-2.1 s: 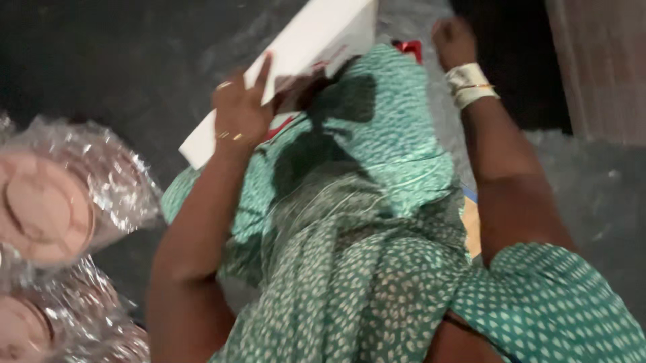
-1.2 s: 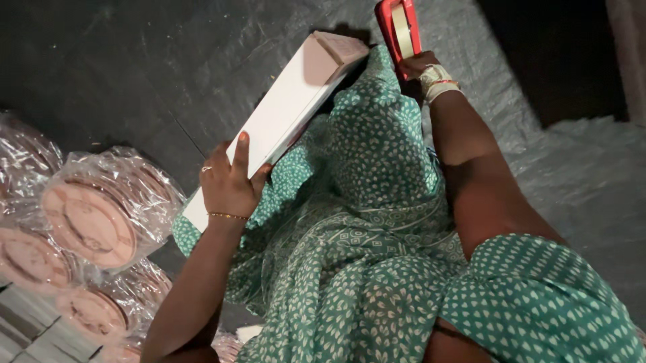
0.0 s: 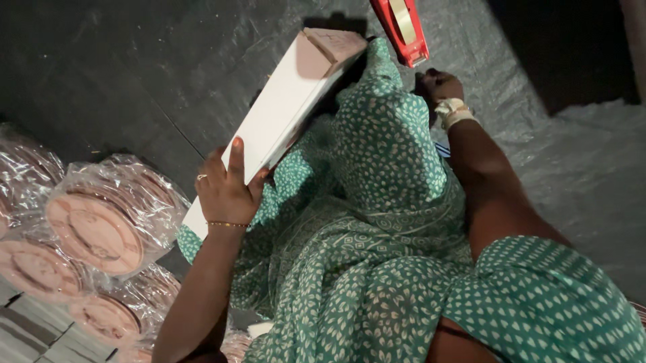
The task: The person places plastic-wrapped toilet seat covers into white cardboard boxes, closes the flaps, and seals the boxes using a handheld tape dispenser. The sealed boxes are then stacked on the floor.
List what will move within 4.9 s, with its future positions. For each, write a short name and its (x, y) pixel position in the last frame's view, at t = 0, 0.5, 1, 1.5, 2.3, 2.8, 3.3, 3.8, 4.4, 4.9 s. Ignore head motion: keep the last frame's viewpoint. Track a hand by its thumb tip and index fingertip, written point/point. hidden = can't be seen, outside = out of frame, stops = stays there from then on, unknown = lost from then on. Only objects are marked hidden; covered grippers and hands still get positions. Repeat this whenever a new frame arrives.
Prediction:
white cardboard box with red print: (279, 116) (268, 102) (263, 125) (238, 124) (266, 126) (280, 130) (270, 125) (289, 95) (288, 78) (274, 88)
red tape dispenser: (402, 25) (402, 25) (402, 25) (402, 25) (402, 25) (409, 45) (381, 82) stops
left hand: (266, 169)/(235, 138) (264, 146)/(235, 108) (266, 148)/(248, 113) (287, 111)/(238, 59) (216, 209)/(175, 178) (226, 214)/(186, 183) (219, 212)/(180, 182) (233, 164)/(195, 133) (258, 151)/(231, 105) (234, 151)/(191, 102)
right hand: (423, 75)/(427, 75) (451, 4)/outside (285, 101)/(299, 118) (293, 114)/(299, 119) (406, 85)/(435, 68) (411, 80)/(426, 74) (455, 91)/(465, 88) (354, 97)/(362, 95) (244, 128)/(254, 141) (255, 158)/(247, 138)

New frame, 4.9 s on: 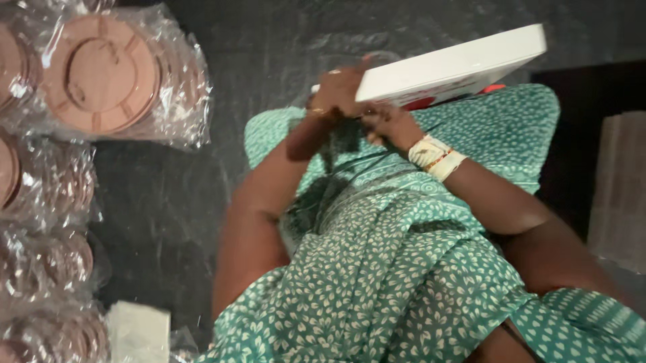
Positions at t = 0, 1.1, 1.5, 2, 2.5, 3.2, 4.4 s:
white cardboard box with red print: (434, 76) (341, 92) (420, 55) hidden hidden hidden hidden
white cardboard box with red print: hidden hidden outside outside outside outside (443, 98)
left hand: (372, 106)/(366, 59) (271, 120)/(253, 73) (333, 73)/outside (559, 133)/(618, 65) (414, 102)/(418, 81) (427, 96)/(429, 82) (347, 78)/(318, 59)
right hand: (372, 125)/(370, 111) (400, 125)/(406, 96) (520, 112)/(582, 74) unknown

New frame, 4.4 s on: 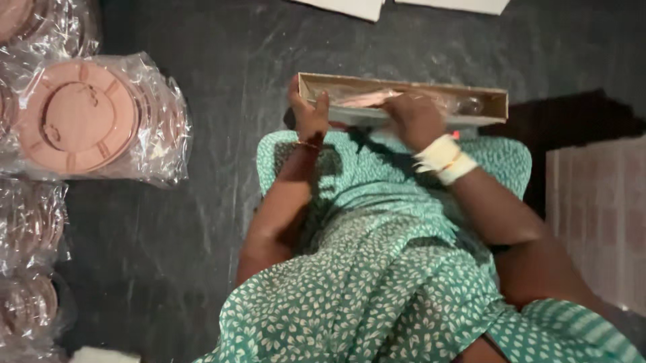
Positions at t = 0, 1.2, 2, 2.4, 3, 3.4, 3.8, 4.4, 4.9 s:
white cardboard box with red print: (402, 104) (402, 97) (391, 94) (374, 94) (381, 97) (378, 95) (369, 100) (348, 117) (333, 112)
red tape dispenser: (455, 134) (455, 134) (455, 134) (455, 134) (434, 129) (439, 151) hidden hidden hidden
left hand: (323, 94)/(296, 80) (325, 92)/(311, 84) (394, 113)/(401, 72) (354, 114)/(356, 74) (359, 113)/(357, 76) (360, 113)/(359, 74) (357, 120)/(362, 83) (365, 120)/(372, 84) (389, 103)/(387, 65)
right hand: (392, 117)/(388, 108) (418, 113)/(424, 67) (461, 98)/(468, 86) (448, 154)/(462, 153) (447, 163)/(445, 169) (479, 169)/(485, 166) (436, 91)/(442, 93) (398, 94)/(396, 111) (388, 108)/(386, 115)

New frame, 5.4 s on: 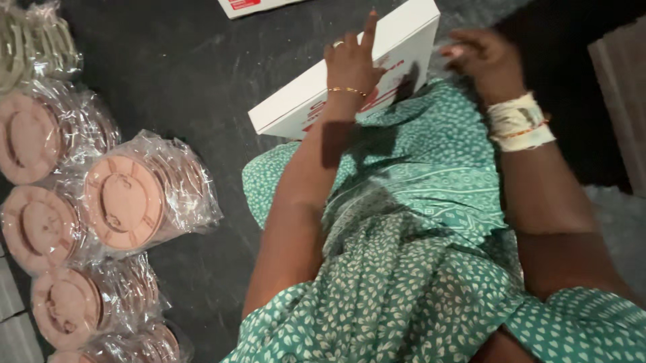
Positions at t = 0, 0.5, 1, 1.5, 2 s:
white cardboard box with red print: (348, 79) (405, 51) (388, 48) (382, 60) (347, 109)
red tape dispenser: hidden (482, 99) (486, 80) (487, 96) (487, 96)
left hand: (385, 75)/(371, 18) (343, 98)/(320, 62) (352, 94)/(318, 64) (341, 120)/(314, 89) (329, 171)/(291, 161)
right hand: (458, 60)/(457, 45) (488, 121)/(504, 119) (479, 114)/(479, 117) (476, 93)/(474, 92) (362, 122)/(361, 127)

